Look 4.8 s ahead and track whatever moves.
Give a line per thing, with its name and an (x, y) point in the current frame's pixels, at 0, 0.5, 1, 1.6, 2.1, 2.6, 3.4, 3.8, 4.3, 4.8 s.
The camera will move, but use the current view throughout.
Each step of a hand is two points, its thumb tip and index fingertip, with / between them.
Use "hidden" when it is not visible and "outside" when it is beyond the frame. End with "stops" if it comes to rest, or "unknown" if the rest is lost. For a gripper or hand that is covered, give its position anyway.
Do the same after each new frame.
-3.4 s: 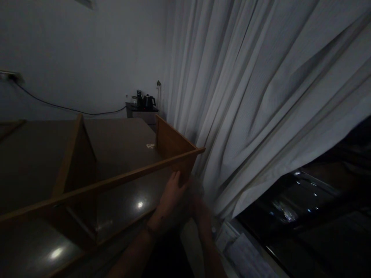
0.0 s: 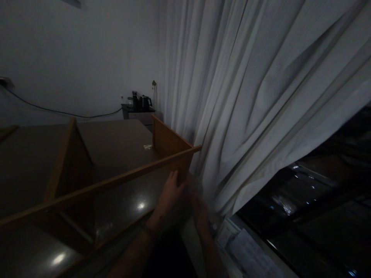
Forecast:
right hand: (193, 193)/(186, 196) (190, 198)/(188, 195) (192, 198)/(188, 194) stops

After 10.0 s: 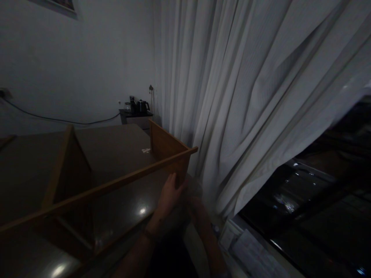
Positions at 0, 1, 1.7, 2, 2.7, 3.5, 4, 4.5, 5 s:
right hand: (188, 205)/(185, 200) (191, 199)/(188, 199) (191, 198)/(186, 204) (192, 196)/(184, 210) (190, 201)/(188, 205) (193, 194)/(186, 202) (192, 199)/(191, 202) (189, 195)/(182, 204) (188, 200)/(189, 202)

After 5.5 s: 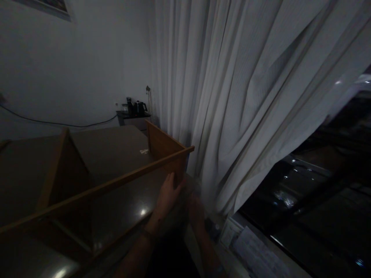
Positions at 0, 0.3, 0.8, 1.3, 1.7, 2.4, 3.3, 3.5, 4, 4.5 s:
right hand: (193, 194)/(185, 202) (192, 194)/(187, 199) (189, 196)/(187, 206) (189, 197)/(187, 202) (188, 200)/(188, 202) (190, 195)/(186, 199) (188, 196)/(182, 203) (189, 196)/(183, 205) (189, 194)/(186, 211) (189, 196)/(184, 204)

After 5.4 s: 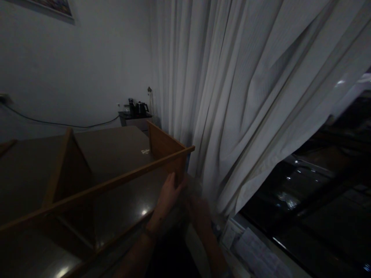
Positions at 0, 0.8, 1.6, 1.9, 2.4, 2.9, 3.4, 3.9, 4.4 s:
right hand: (187, 200)/(188, 202) (189, 196)/(188, 198) (190, 196)/(186, 201) (187, 200)/(187, 201) (187, 200)/(187, 199) (190, 195)/(186, 200) (192, 194)/(185, 205) (190, 198)/(191, 199) (190, 194)/(184, 205)

